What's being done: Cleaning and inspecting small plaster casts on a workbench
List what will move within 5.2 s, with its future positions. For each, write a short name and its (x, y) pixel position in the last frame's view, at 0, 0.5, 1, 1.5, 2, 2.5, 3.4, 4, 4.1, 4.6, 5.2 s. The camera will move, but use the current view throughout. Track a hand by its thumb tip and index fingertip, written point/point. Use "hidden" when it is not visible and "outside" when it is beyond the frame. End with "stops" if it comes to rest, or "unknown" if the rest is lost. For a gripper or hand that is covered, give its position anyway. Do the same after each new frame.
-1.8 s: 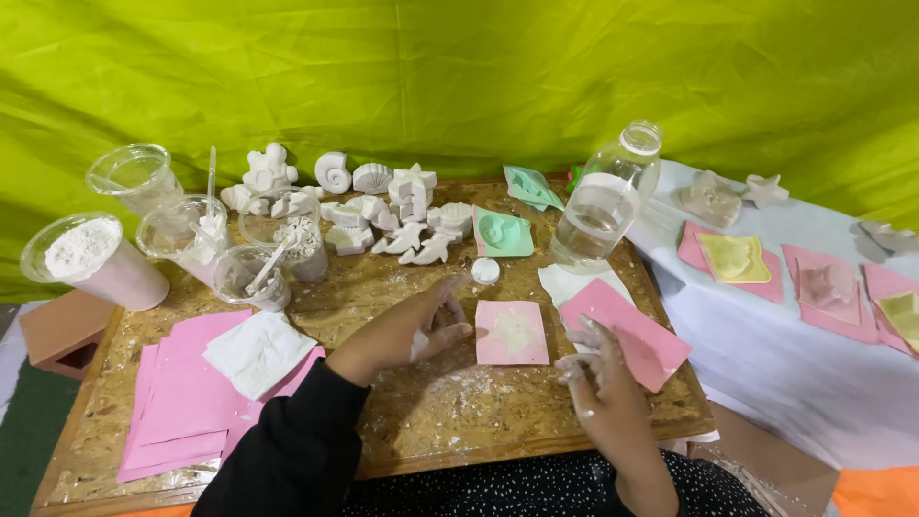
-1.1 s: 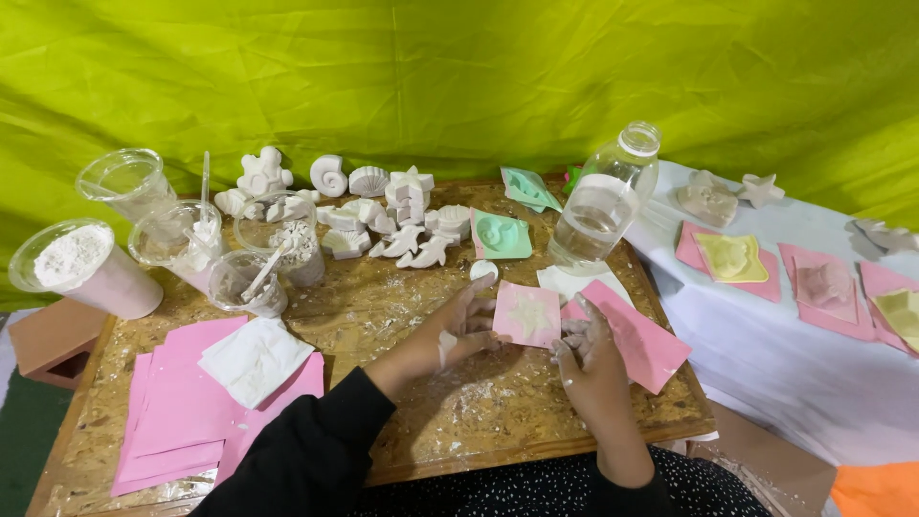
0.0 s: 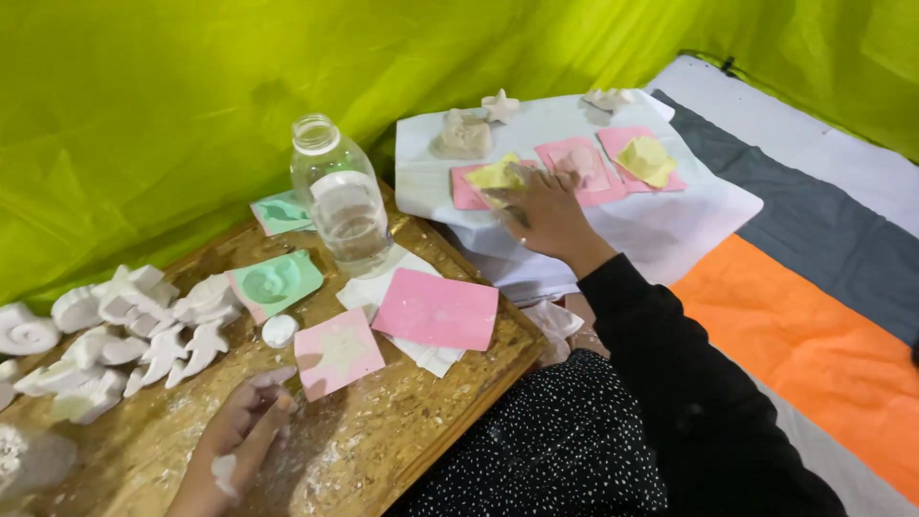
yellow seahorse mold: (494, 178) (522, 183) (467, 220) (366, 289) outside outside outside (82, 429) (85, 423) (53, 423) (98, 392)
plaster seahorse cast: hidden hidden hidden hidden hidden (239, 442) (256, 423) (256, 344) (257, 344) (229, 353) (255, 346)
pink sheet with dark damp stain: (481, 188) (505, 194) (544, 153) (451, 254) (317, 439) (388, 393) (340, 452) stops
left hand: (287, 402)/(295, 374) (296, 389)/(302, 364) (301, 384)/(309, 355) (251, 417)/(261, 380) (229, 457)/(224, 462) (210, 430)/(194, 444) (198, 415)/(206, 410) (185, 378)/(179, 389) (189, 369)/(193, 362) (155, 362)/(150, 379) (186, 353)/(177, 369)
right hand: (496, 214)/(483, 194) (507, 220)/(511, 205) (563, 159)/(561, 171) (499, 225)/(469, 221) (357, 392)/(315, 395) (438, 392)/(458, 405) (291, 370)/(287, 348) (305, 322)/(314, 321) (304, 322)/(306, 320) (259, 320)/(252, 320) (284, 314)/(282, 314)

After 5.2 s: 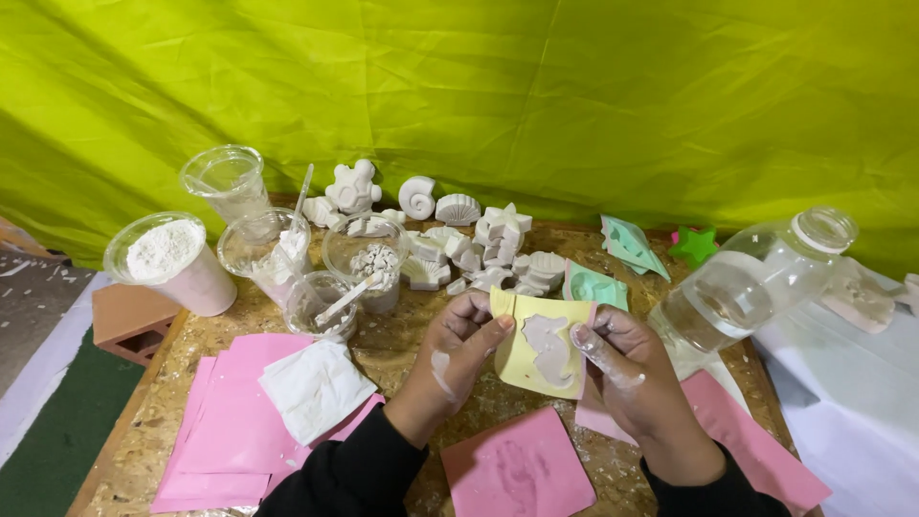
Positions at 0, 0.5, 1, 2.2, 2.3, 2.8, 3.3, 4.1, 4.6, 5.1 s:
yellow seahorse mold: (543, 345) (540, 336) (542, 341) (532, 336) (534, 337) (532, 347) (533, 348) (518, 329) stops
plaster seahorse cast: (549, 348) (547, 338) (549, 342) (534, 339) (539, 341) (536, 350) (538, 351) (524, 335) stops
left hand: (509, 320)/(493, 327) (508, 313)/(500, 318) (504, 317)/(499, 320) (505, 314)/(500, 306) (526, 335)/(519, 308) (542, 352)/(532, 330) (545, 353)/(534, 333) (529, 330)/(517, 321) stops
right hand: (577, 334)/(573, 332) (566, 320)/(570, 331) (568, 320)/(572, 330) (560, 333)/(566, 334) (565, 333)/(571, 333) (553, 340)/(559, 338) stops

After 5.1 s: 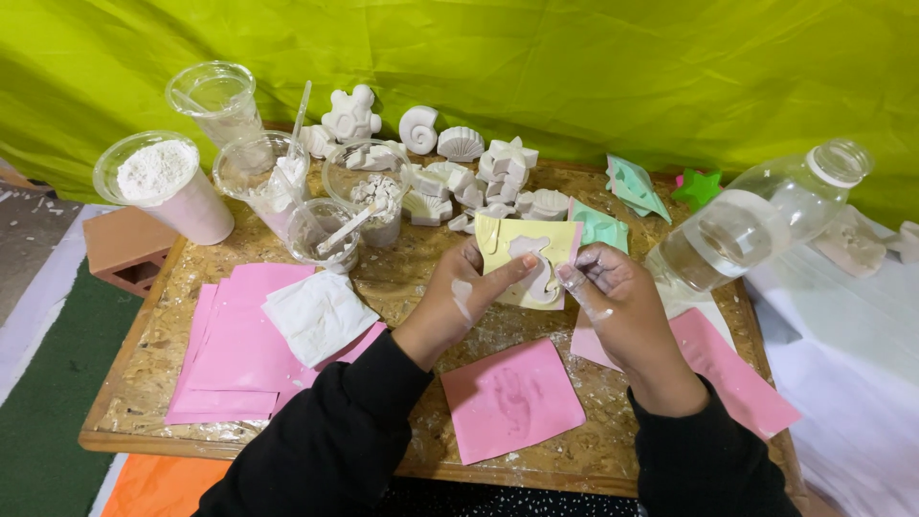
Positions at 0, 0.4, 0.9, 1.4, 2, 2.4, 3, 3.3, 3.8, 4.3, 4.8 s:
yellow seahorse mold: (527, 260) (527, 261) (553, 250) (550, 249) (557, 261) (558, 262) (560, 266) (561, 266) (557, 263) (539, 260) (538, 260)
plaster seahorse cast: (533, 264) (529, 267) (554, 258) (552, 256) (556, 268) (559, 269) (561, 273) (562, 273) (556, 267) (539, 264) (542, 266)
left hand: (542, 259)/(529, 249) (544, 263)/(530, 253) (527, 258)/(518, 255) (530, 256)/(517, 257) (536, 260)/(518, 263) (536, 260)/(519, 262) (528, 263)/(513, 265) (523, 261)/(512, 266) (525, 257)/(512, 260) (555, 267)/(541, 260) (557, 275)/(546, 255)
right hand: (558, 271)/(568, 272) (560, 263)/(557, 256) (581, 243)/(574, 239) (558, 261)/(577, 234) (551, 267)/(577, 226) (556, 274)/(576, 236) (566, 275)/(571, 236) (568, 274)/(569, 238) (539, 261)/(570, 234) (555, 262)/(557, 252) (559, 264)/(554, 250)

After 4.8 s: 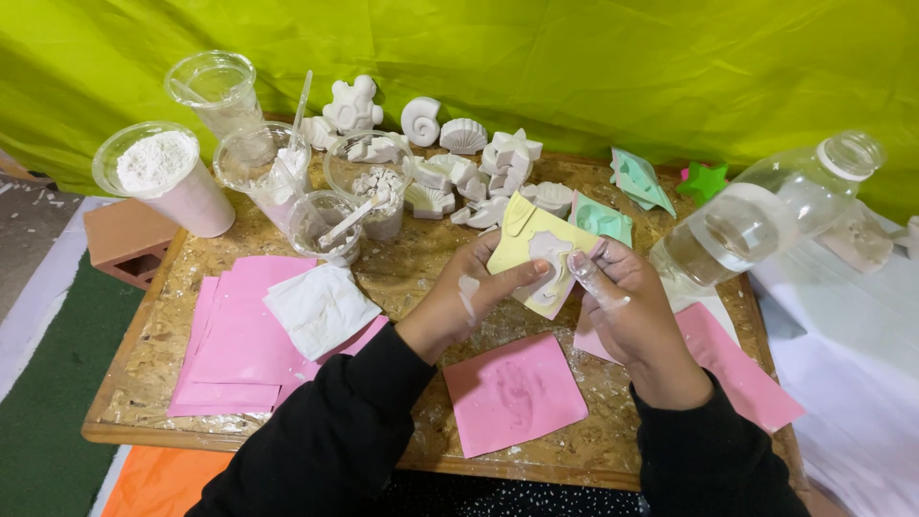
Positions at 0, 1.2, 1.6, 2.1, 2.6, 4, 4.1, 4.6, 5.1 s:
yellow seahorse mold: (543, 254) (531, 241) (534, 241) (501, 225) stops
plaster seahorse cast: (547, 260) (533, 246) (537, 247) (507, 228) (514, 232) stops
left hand: (563, 269)/(551, 249) (549, 253)/(534, 232) (547, 253)/(530, 230) (523, 225)/(506, 206) (519, 228)/(510, 209) (526, 228)/(512, 209) (520, 230)/(509, 212) (530, 234)/(515, 211) (530, 238)/(517, 216)
right hand: (563, 259)/(559, 244) (560, 260)/(571, 264) (557, 259)/(567, 264) (546, 268)/(549, 262) (545, 274)/(559, 271) (553, 274)/(568, 272) (557, 273)/(573, 271) (558, 271)/(574, 265) (558, 265)/(578, 262)

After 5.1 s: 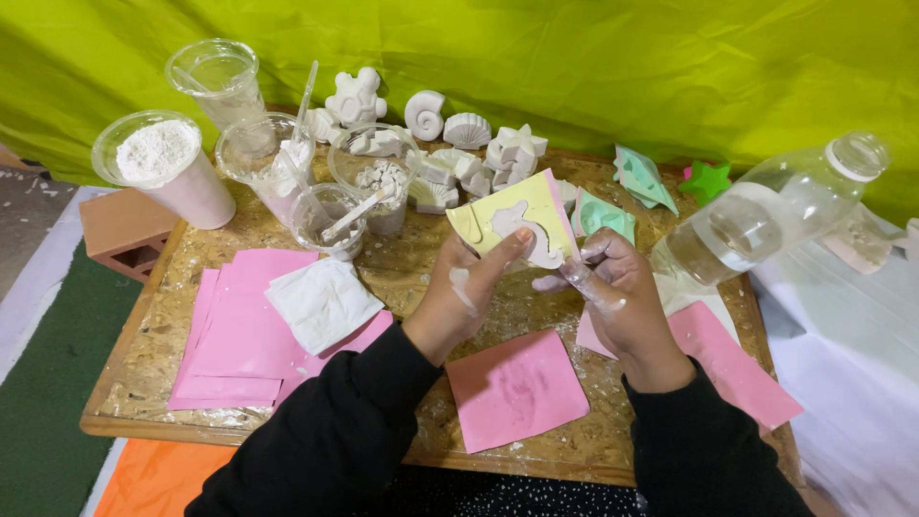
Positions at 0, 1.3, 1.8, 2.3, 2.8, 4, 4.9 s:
yellow seahorse mold: (515, 223) (554, 266) (557, 271) (560, 278) (555, 260) (537, 253) (522, 243)
plaster seahorse cast: (526, 231) (565, 272) (567, 272) (565, 271) (559, 261) (544, 248) (524, 239)
left hand: (539, 235)/(524, 213) (541, 249)/(535, 238) (534, 232)/(527, 251) (520, 238)/(521, 254) (551, 249)/(540, 248) (533, 227)/(518, 216) (499, 209)/(501, 214)
right hand: (564, 262)/(584, 260) (591, 240)/(601, 245) (588, 239)/(591, 246) (580, 245)/(581, 255) (583, 234)/(582, 243) (571, 245)/(575, 248) (551, 272)/(570, 270)

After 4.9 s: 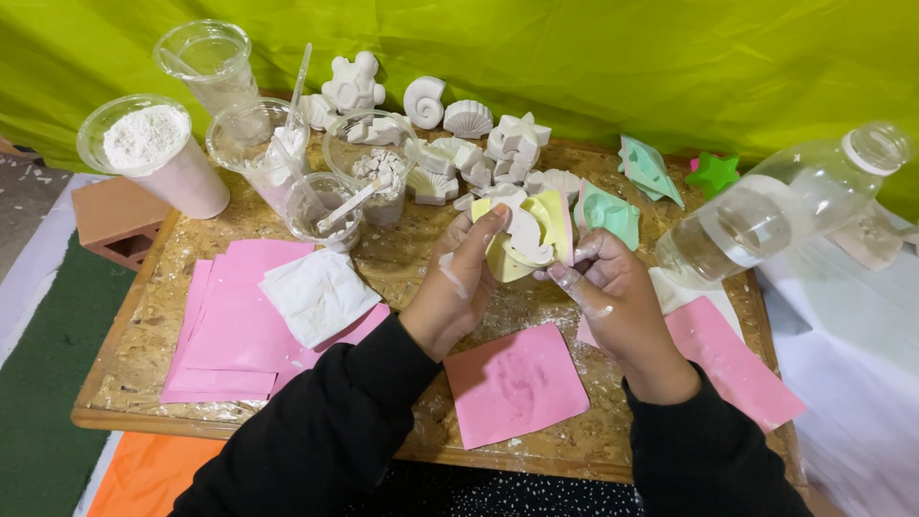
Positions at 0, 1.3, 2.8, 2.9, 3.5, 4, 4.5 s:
yellow seahorse mold: (523, 237) (525, 239) (539, 300) (544, 300) (557, 291) (569, 290) (560, 286)
plaster seahorse cast: (524, 233) (569, 238) (562, 241) (566, 240) (546, 244) (545, 252) (532, 260)
left hand: (499, 201)/(501, 206) (509, 210)/(509, 213) (507, 218)/(541, 211) (527, 245)/(539, 219) (530, 238)/(553, 201) (533, 246)/(554, 210) (511, 256)/(529, 237)
right hand: (552, 267)/(571, 265) (562, 260)/(582, 227) (554, 265)/(580, 231) (558, 263)/(585, 229) (870, 370)/(884, 332) (725, 428)/(717, 388) (734, 403)/(761, 364)

